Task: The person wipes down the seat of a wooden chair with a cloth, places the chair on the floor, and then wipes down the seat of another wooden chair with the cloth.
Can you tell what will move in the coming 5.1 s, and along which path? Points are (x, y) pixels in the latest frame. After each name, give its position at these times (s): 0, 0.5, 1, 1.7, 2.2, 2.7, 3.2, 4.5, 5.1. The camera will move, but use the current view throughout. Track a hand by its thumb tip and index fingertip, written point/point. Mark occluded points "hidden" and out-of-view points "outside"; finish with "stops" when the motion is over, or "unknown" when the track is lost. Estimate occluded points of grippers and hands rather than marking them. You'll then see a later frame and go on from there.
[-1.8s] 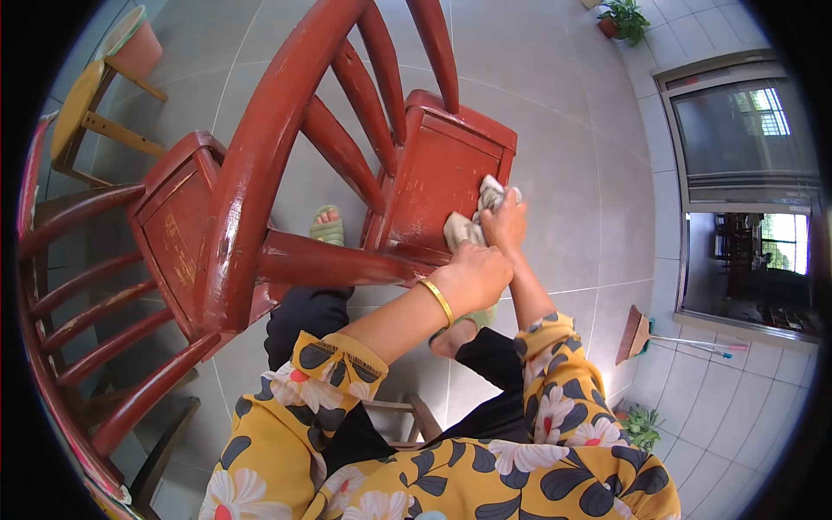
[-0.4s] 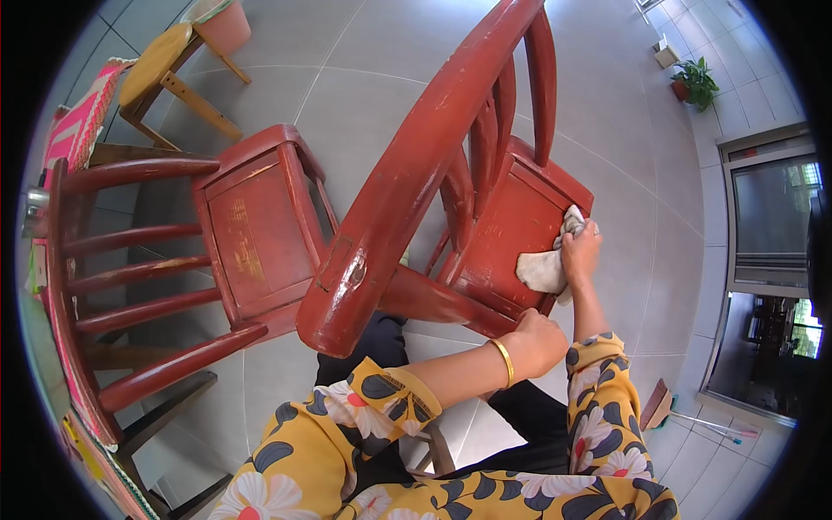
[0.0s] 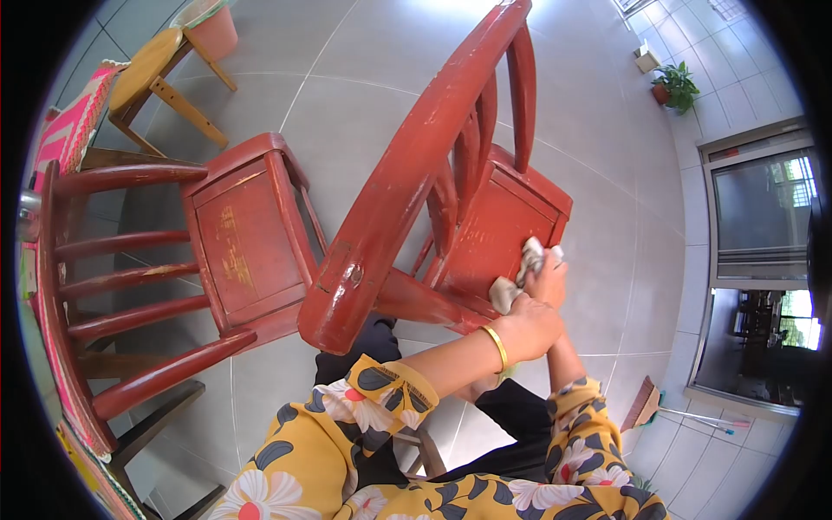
off-white cloth: (520, 276) (523, 250) (499, 279) (487, 278) (474, 272) (486, 238) (480, 259) (483, 264) (487, 251)
left hand: (539, 339)/(542, 331) (534, 346)/(539, 336) (544, 345)/(546, 338) (560, 329)/(560, 324) (587, 307)/(581, 305) (590, 296)/(583, 295) (590, 303)/(584, 303) (592, 285)/(586, 287) (588, 278)/(582, 278)
right hand: (533, 273)/(547, 251) (538, 215)/(549, 202) (506, 264)/(518, 248) (489, 263)/(499, 247) (474, 254)/(484, 234) (490, 195)/(505, 183) (483, 216)/(497, 203) (485, 223)/(501, 207) (503, 196)/(500, 187)

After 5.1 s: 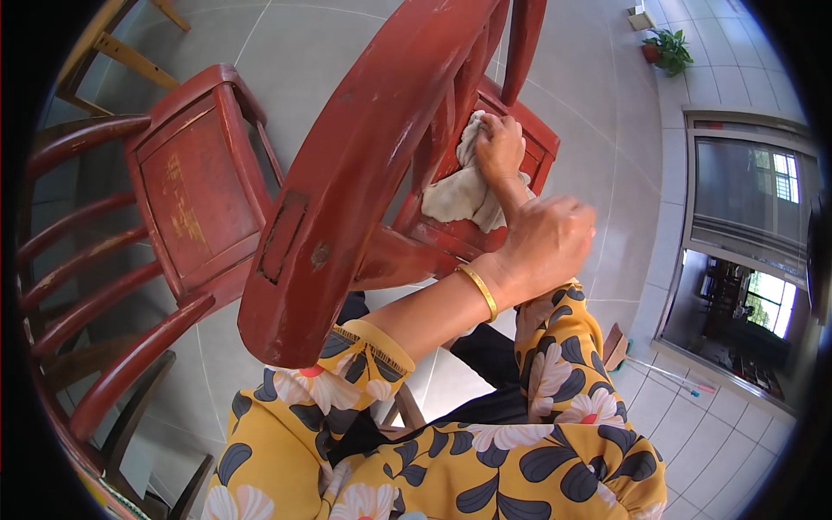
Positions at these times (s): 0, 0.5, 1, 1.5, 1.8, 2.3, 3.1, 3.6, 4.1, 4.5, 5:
off-white cloth: (464, 187) (463, 187) (462, 187) (461, 189) (464, 186) (482, 190) (480, 195) (474, 189) (471, 176) stops
left hand: (590, 232)/(583, 230) (585, 243)/(577, 244) (590, 247)/(583, 247) (590, 241)/(582, 241) (582, 245)/(576, 244) (579, 244)/(574, 242) (597, 253)/(590, 254) (585, 248)/(581, 247) (581, 250)/(575, 249) (584, 254)/(579, 252) (586, 258)/(582, 256)
right hand: (485, 129)/(482, 118) (480, 131)/(477, 113) (477, 132)/(474, 110) (481, 132)/(486, 121) (482, 130)/(481, 122) (526, 164)/(525, 167) (515, 155)/(515, 156) (478, 141)/(470, 134) (487, 117)/(480, 108) (487, 107)/(484, 100) (487, 106)/(484, 100)

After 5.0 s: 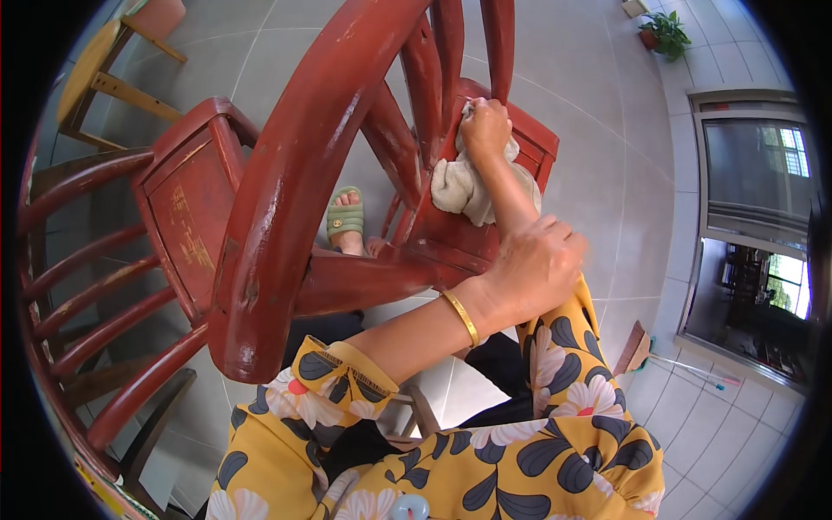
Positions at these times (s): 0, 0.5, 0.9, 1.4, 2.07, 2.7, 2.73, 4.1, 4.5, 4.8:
off-white cloth: (463, 181) (463, 185) (466, 202) (468, 188) (477, 192) (467, 233) (467, 229) (454, 209) (452, 221) (465, 212)
left hand: (577, 258)/(572, 256) (572, 263)/(567, 263) (572, 259)/(566, 259) (569, 252)/(564, 251) (579, 262)/(576, 260) (489, 367)/(486, 364) (481, 374)/(479, 371) (497, 364)/(490, 360) (501, 362)/(499, 356) (497, 349)/(498, 345)
right hand: (476, 112)/(473, 106) (476, 118)/(475, 114) (478, 141)/(479, 136) (492, 128)/(491, 121) (509, 146)/(512, 138) (495, 195)/(489, 179) (497, 187)/(491, 172) (465, 152)/(465, 139) (464, 158)/(456, 142) (491, 164)/(495, 153)

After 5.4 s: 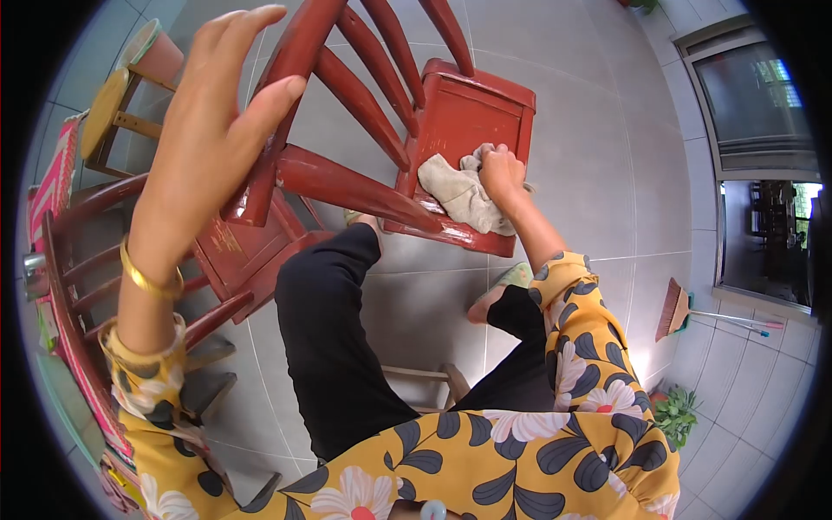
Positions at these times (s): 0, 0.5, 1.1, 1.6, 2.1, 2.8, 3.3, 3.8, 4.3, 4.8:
off-white cloth: (463, 192) (462, 200) (462, 209) (481, 218) (495, 180) (500, 192) (495, 178) (504, 186) (519, 195) (505, 144)
red wooden chair: (432, 140) (432, 141) (428, 138) (425, 142) (427, 140) (426, 143) (425, 140) (417, 143) (414, 138) (414, 145)
left hand: (287, 82)/(284, 10) (355, 10)/outside (358, 5)/outside (348, 5)/outside (362, 8)/outside (358, 8)/outside (364, 5)/outside (341, 23)/outside (325, 38)/(299, 2) (325, 39)/outside
right hand: (490, 160)/(489, 155) (477, 177)/(468, 171) (442, 168)/(436, 158) (478, 189)/(475, 188) (444, 202)/(428, 188) (480, 201)/(467, 200) (444, 199)/(428, 199) (472, 234)/(462, 231) (493, 221)/(495, 201) (495, 165)/(499, 155)

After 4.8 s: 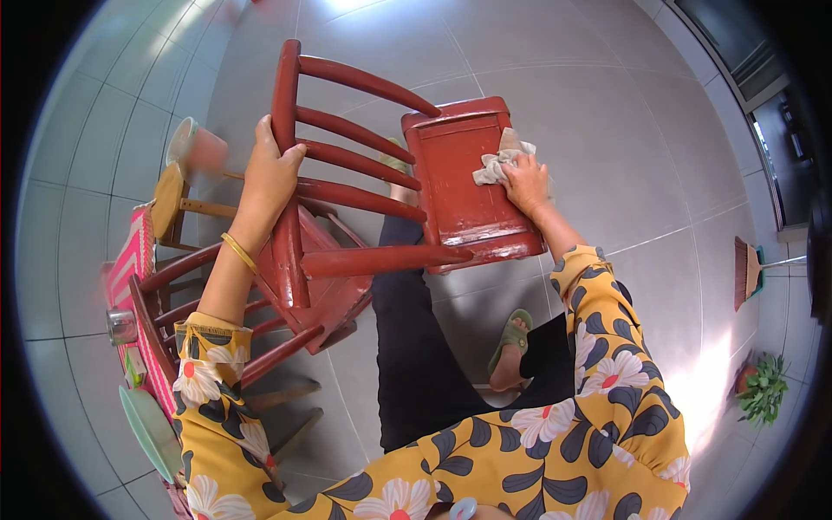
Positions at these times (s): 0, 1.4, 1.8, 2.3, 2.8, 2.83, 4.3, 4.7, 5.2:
off-white cloth: (504, 161) (496, 315) (495, 264) (484, 246) (461, 187) (462, 187) (489, 316) (499, 323) (482, 328)
red wooden chair: (429, 186) (359, 237) (347, 185) (334, 151) (320, 118) (315, 120) (369, 153) stops
red wooden chair with yellow seat markings: (289, 296) (289, 296) (289, 296) (289, 296) (289, 296) (289, 296) (259, 284) (265, 287) (268, 287)
left hand: (300, 142)/(270, 113) (310, 183)/(300, 185) (316, 168)/(301, 173) (302, 148)/(293, 153) (289, 100)/(292, 113) (279, 106)/(283, 119) (173, 319)/(161, 319) (172, 321)/(156, 317) (171, 316)/(149, 304)
right hand: (501, 183)/(503, 173) (516, 277)/(511, 269) (505, 224)/(495, 227) (499, 209)/(492, 211) (465, 161)/(461, 159) (468, 165)/(463, 162) (508, 287)/(498, 275) (516, 294)/(504, 284) (500, 296)/(489, 284)

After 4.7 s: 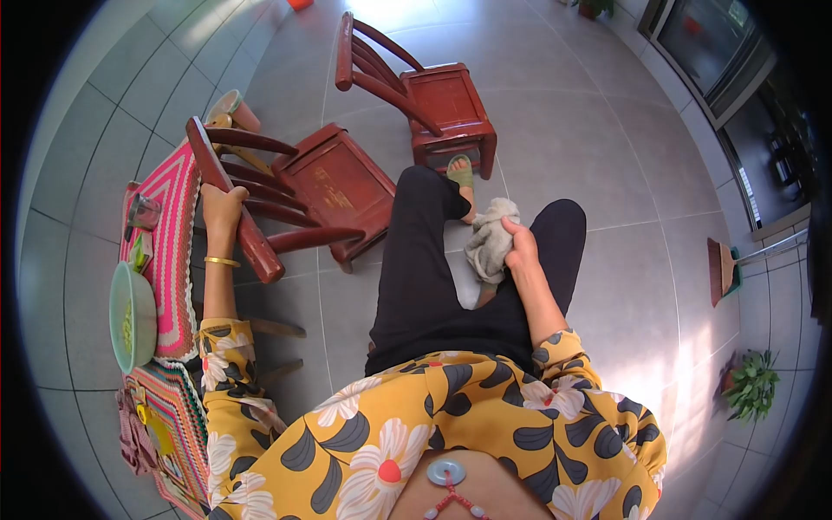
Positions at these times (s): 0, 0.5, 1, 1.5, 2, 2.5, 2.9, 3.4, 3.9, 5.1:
off-white cloth: (490, 240) (477, 247) (489, 261) (505, 264) (498, 282) (475, 285) (494, 287) (492, 263) (477, 280) (427, 242)
red wooden chair with yellow seat markings: (307, 201) (310, 200) (328, 191) (372, 189) (372, 196) (382, 186) (395, 181) (411, 164) (378, 194) (371, 201)
left hand: (240, 190)/(222, 189) (247, 180)/(224, 174) (258, 180)/(237, 152) (257, 200)/(245, 152) (263, 197)/(253, 149) (320, 158)/(305, 110) (388, 90)/(365, 72) (424, 61)/(404, 53) (295, 141)/(282, 138) (311, 221)/(306, 216)
right hand: (504, 217)/(495, 212) (492, 219)/(484, 214) (508, 240)/(500, 233) (526, 247)/(517, 239) (517, 269)/(512, 258) (491, 271)/(484, 259) (510, 275)/(505, 264) (526, 251)/(518, 240) (505, 260)/(496, 251) (428, 233)/(438, 227)

